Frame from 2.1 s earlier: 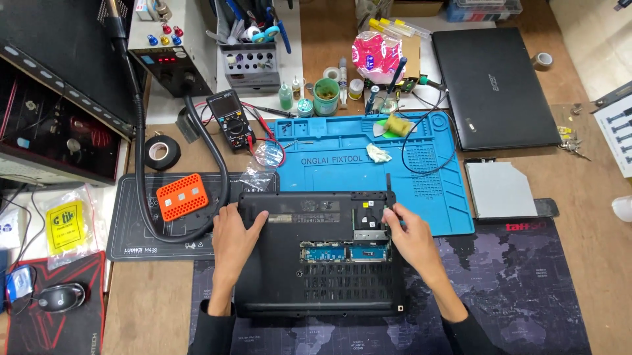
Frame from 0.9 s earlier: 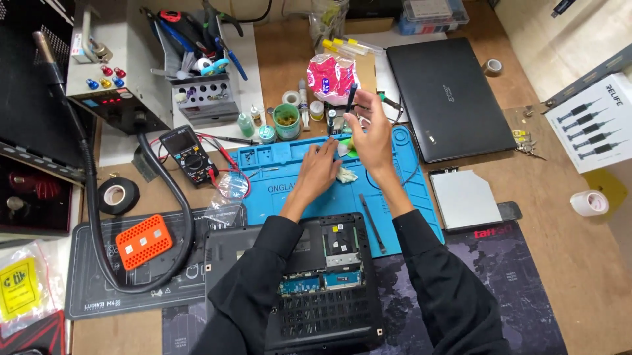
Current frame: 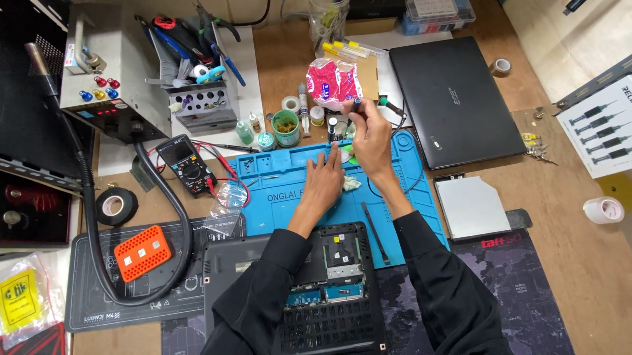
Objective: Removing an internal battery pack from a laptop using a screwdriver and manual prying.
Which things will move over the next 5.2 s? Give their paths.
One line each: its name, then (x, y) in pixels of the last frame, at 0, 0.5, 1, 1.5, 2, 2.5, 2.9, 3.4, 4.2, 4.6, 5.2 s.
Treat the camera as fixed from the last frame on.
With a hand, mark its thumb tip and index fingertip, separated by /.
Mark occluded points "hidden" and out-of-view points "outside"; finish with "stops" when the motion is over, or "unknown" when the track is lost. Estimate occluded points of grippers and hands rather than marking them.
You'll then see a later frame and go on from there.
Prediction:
dark blue precision screwdriver: (354, 109) (354, 111) (378, 117) (351, 205) (314, 223) (306, 224) (306, 219) (299, 219) (298, 218) (298, 214) (298, 220)
left hand: (342, 170)/(339, 151) (343, 170)/(340, 150) (342, 170)/(339, 150) (292, 208)/(299, 196) (283, 237)/(292, 227) (305, 230)/(316, 230) (309, 225)/(311, 226) (305, 227)/(306, 225) (301, 222)/(310, 224) (309, 224)/(300, 223) (307, 226)/(308, 227)
right hand: (350, 111)/(344, 107) (348, 111)/(347, 108) (376, 117)/(375, 108) (345, 207)/(378, 188) (317, 226)/(325, 214) (301, 227)/(310, 222) (301, 228)/(304, 225) (295, 225)/(294, 218) (299, 222)/(298, 217) (291, 221)/(295, 217) (296, 227)/(295, 222)

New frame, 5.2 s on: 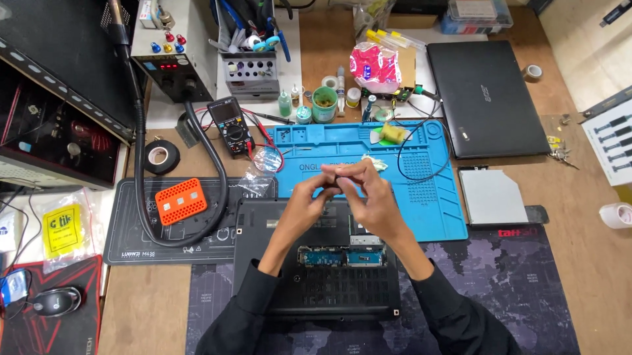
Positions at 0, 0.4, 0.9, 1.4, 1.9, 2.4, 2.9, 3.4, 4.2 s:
dark blue precision screwdriver: (337, 179) (338, 182) (344, 183) (389, 176) (377, 171) (361, 171) (346, 193) (407, 127) (401, 98)
left hand: (342, 188)/(343, 189) (344, 189)/(340, 192) (348, 202)/(334, 188) (324, 212)/(322, 193) (318, 195)/(321, 191) (285, 140)/(287, 139) (279, 140)/(289, 136) (346, 184)/(348, 170) (346, 193)/(348, 172)
right hand: (336, 183)/(337, 176) (331, 191)/(340, 180) (341, 185)/(350, 177) (410, 168)/(434, 161) (396, 160)/(423, 154) (360, 173)/(373, 164) (342, 195)/(348, 190) (406, 128)/(426, 121) (402, 99)/(411, 90)

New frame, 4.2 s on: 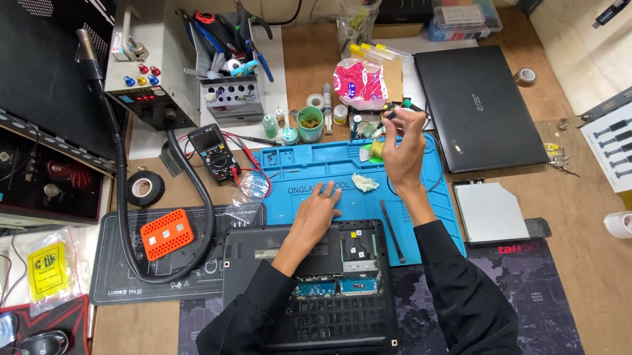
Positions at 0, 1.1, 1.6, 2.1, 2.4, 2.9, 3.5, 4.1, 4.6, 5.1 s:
dark blue precision screwdriver: (387, 117) (380, 104) stops
black laptop bottom cover: (308, 287) (308, 287) (308, 289) (308, 289) (308, 290) (307, 293) (305, 294) (303, 289) (302, 262) (302, 256)
left hand: (338, 214)/(340, 192) (310, 224)/(304, 214) (250, 236)/(227, 230) (249, 232)/(222, 237) (247, 233)/(221, 238) (247, 234)/(220, 243) (247, 230)/(220, 241) (249, 224)/(225, 235) (254, 194)/(231, 204) (231, 239)/(222, 239)
right hand: (388, 119)/(397, 111) (371, 186)/(378, 163) (369, 234)/(385, 222) (375, 230)/(388, 223) (374, 230)/(386, 223) (377, 229)/(387, 225) (376, 230)/(384, 224) (312, 304)/(313, 297) (308, 278)/(313, 278) (307, 271)/(310, 269)

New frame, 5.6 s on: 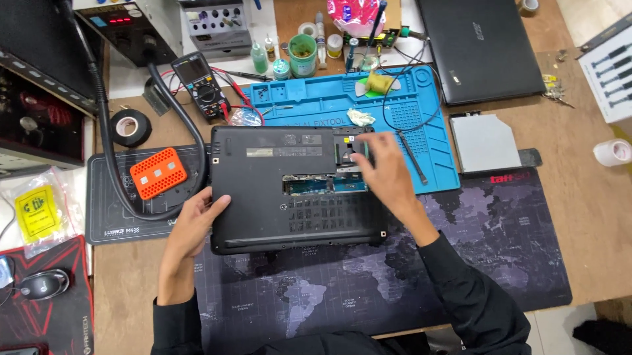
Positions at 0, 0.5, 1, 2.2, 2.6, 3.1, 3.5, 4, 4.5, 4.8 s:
black laptop bottom cover: (296, 188) (296, 188) (298, 188) (298, 190) (299, 190) (297, 190) (298, 194) (288, 171) (306, 192) (319, 191)
left hand: (235, 197)/(237, 190) (230, 194)/(234, 182) (234, 198)/(236, 188) (235, 200)/(236, 186) (233, 197)/(234, 182) (230, 199)/(233, 183) (223, 196)/(233, 194) (197, 186)/(203, 195) (224, 188)/(231, 196) (241, 189)/(250, 193)
right hand: (353, 155)/(357, 139) (366, 164)/(381, 152) (364, 154)/(380, 141) (361, 128)/(366, 128) (366, 126)/(373, 131) (372, 122)/(377, 129) (371, 144)/(370, 134) (377, 143)/(374, 129) (393, 183)/(392, 172) (401, 188)/(410, 176)

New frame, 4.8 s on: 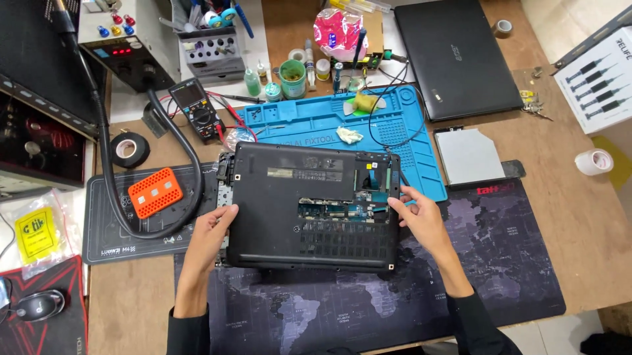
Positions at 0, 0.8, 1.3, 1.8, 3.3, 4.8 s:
silver optical drive: (469, 156) (469, 156) (469, 156) (469, 156) (493, 143) (481, 160)
black L-shaped access panel: (512, 170) (512, 170) (512, 170) (512, 170) (465, 155) (369, 192)
left hand: (236, 205)/(245, 209) (242, 214)/(239, 209) (214, 207)/(225, 204) (223, 205)/(227, 203) (469, 157)/(460, 154) (346, 191)/(341, 175)
right hand: (391, 201)/(401, 189) (392, 208)/(399, 197) (398, 206)/(397, 204) (397, 208)/(398, 202) (479, 158)/(504, 143) (454, 176)/(487, 157)

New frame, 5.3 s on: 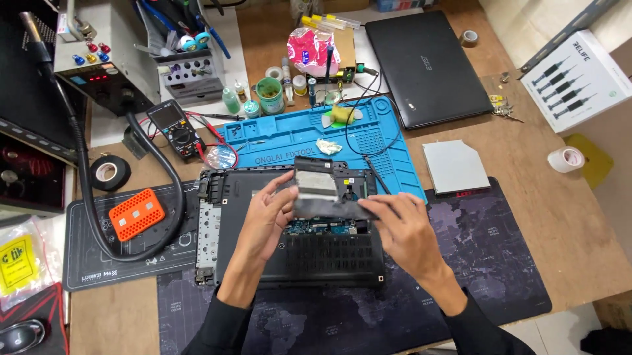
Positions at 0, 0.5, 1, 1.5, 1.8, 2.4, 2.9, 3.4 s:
black L-shaped access panel: (322, 194) (343, 185) (349, 194) (346, 206) stops
left hand: (299, 190)/(296, 169) (302, 215)/(300, 203) (295, 224)/(301, 219) (298, 230)/(305, 218) (298, 218)/(308, 207) (297, 188)/(301, 182) (344, 174)/(344, 172) (342, 173)/(341, 172)
right hand: (373, 217)/(361, 203) (346, 229)/(355, 210) (381, 206)/(420, 167) (355, 224)/(361, 189) (356, 229)/(357, 197) (354, 229)/(351, 206) (353, 231)/(350, 206) (356, 233)/(358, 202)

